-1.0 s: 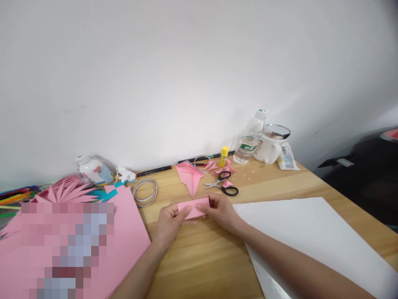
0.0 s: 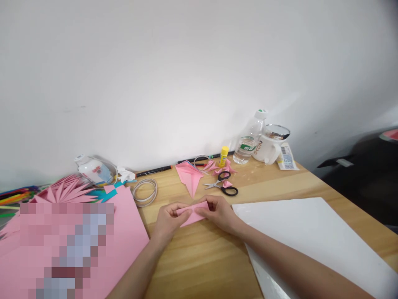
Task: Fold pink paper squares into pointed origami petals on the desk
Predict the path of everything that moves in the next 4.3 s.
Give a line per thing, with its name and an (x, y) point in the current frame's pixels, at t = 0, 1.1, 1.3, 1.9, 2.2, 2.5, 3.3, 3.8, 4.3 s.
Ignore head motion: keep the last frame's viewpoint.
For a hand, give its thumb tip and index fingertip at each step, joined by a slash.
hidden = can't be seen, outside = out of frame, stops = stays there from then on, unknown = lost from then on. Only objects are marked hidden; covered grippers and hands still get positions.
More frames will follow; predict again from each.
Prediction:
left hand: (194, 211)/(193, 210) (199, 213)/(200, 216) (198, 211)/(199, 217) (198, 212)/(199, 216) (199, 214)/(199, 215) (199, 214)/(199, 214) (198, 214)/(199, 222) (191, 211)/(192, 226) (188, 209)/(192, 216)
right hand: (196, 211)/(198, 212) (200, 205)/(206, 208) (200, 204)/(206, 208) (200, 203)/(206, 207) (201, 203)/(206, 207) (201, 203)/(207, 208) (196, 213)/(201, 213) (197, 217)/(196, 209) (197, 216)/(201, 216)

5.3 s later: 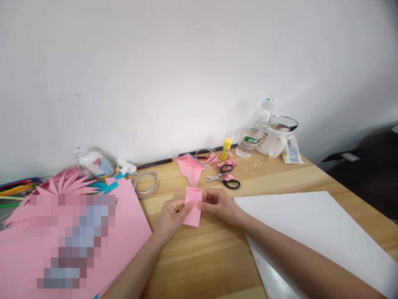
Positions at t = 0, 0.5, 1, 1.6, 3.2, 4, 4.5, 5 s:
small pink paper square: (193, 207) (195, 211) (196, 212) (195, 209) (189, 201) stops
left hand: (198, 204)/(194, 219) (200, 207)/(190, 223) (199, 207)/(185, 222) (198, 204)/(188, 221) (189, 197)/(189, 214) (188, 197)/(186, 213) (190, 198)/(187, 214) (190, 199)/(189, 213)
right hand: (198, 207)/(202, 206) (198, 205)/(203, 205) (200, 200)/(205, 202) (200, 195)/(205, 202) (195, 206)/(205, 217) (196, 211)/(201, 213) stops

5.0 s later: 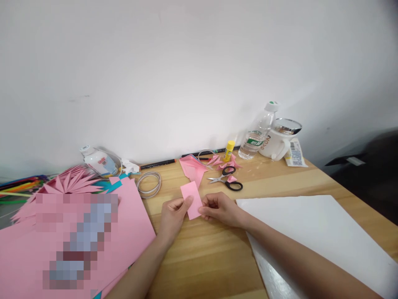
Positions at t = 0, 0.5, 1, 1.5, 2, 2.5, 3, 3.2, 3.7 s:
small pink paper square: (193, 200) (193, 203) (196, 206) (198, 207) (198, 208) (200, 213) (200, 208) (198, 207) (191, 202)
left hand: (193, 200)/(192, 213) (195, 201)/(197, 204) (193, 198)/(197, 204) (193, 199)/(199, 201) (197, 204)/(200, 203) (198, 205)/(198, 206) (195, 200)/(200, 206) (193, 200)/(195, 207) (187, 193)/(191, 196)
right hand: (199, 212)/(205, 216) (198, 209)/(204, 212) (200, 201)/(204, 208) (201, 198)/(207, 207) (201, 200)/(203, 206) (200, 202)/(203, 209) (203, 199)/(206, 205) (204, 199)/(206, 205) (202, 200)/(200, 194)

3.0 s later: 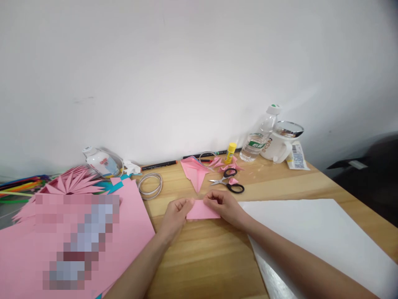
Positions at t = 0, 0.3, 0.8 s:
small pink paper square: (202, 210) (200, 209) (193, 204)
left hand: (197, 202)/(201, 208) (194, 201)/(197, 209) (189, 195)/(193, 198)
right hand: (205, 201)/(208, 207) (206, 201)/(207, 207) (204, 202)/(202, 196)

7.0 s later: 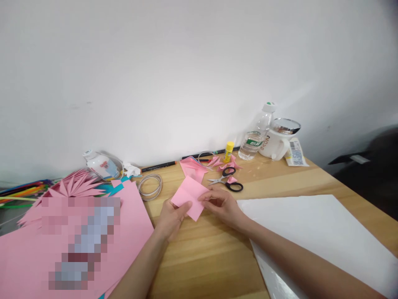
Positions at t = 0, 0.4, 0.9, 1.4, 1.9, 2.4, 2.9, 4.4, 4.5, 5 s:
small pink paper square: (190, 198) (191, 198) (193, 191) (193, 192) (195, 194) (200, 197) stops
left hand: (195, 203)/(193, 194) (192, 200)/(194, 191) (199, 211)/(200, 193) (197, 206)/(197, 193) (196, 204)/(195, 191) (199, 208)/(198, 197) (198, 208)/(197, 203) (196, 205)/(195, 200) (196, 205)/(195, 200) (196, 204)/(193, 204)
right hand: (203, 203)/(198, 202) (202, 214)/(196, 209) (200, 205)/(201, 205) (201, 209)/(206, 196) (200, 212)/(203, 184) (198, 212)/(197, 195) (198, 213)/(195, 198) stops

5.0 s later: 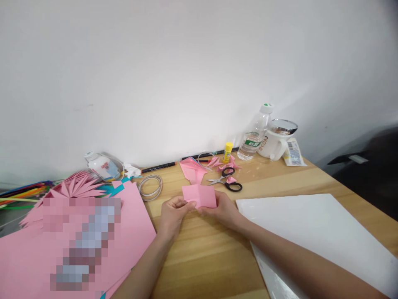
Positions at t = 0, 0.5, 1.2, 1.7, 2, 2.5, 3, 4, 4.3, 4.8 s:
left hand: (196, 204)/(192, 204) (196, 204)/(193, 204) (197, 203)/(194, 203) (197, 203)/(193, 202) (199, 206)/(193, 209) (198, 204)/(193, 206) (199, 207)/(196, 203) (194, 201)/(186, 191) (198, 203)/(194, 198) (193, 198)/(193, 200)
right hand: (199, 210)/(196, 199) (199, 210)/(197, 199) (199, 207)/(197, 199) (199, 207)/(198, 199) (201, 207)/(197, 199) (202, 210)/(198, 201) (199, 207)/(199, 202) (202, 209)/(201, 209) (200, 207)/(200, 206) (201, 202)/(213, 194)

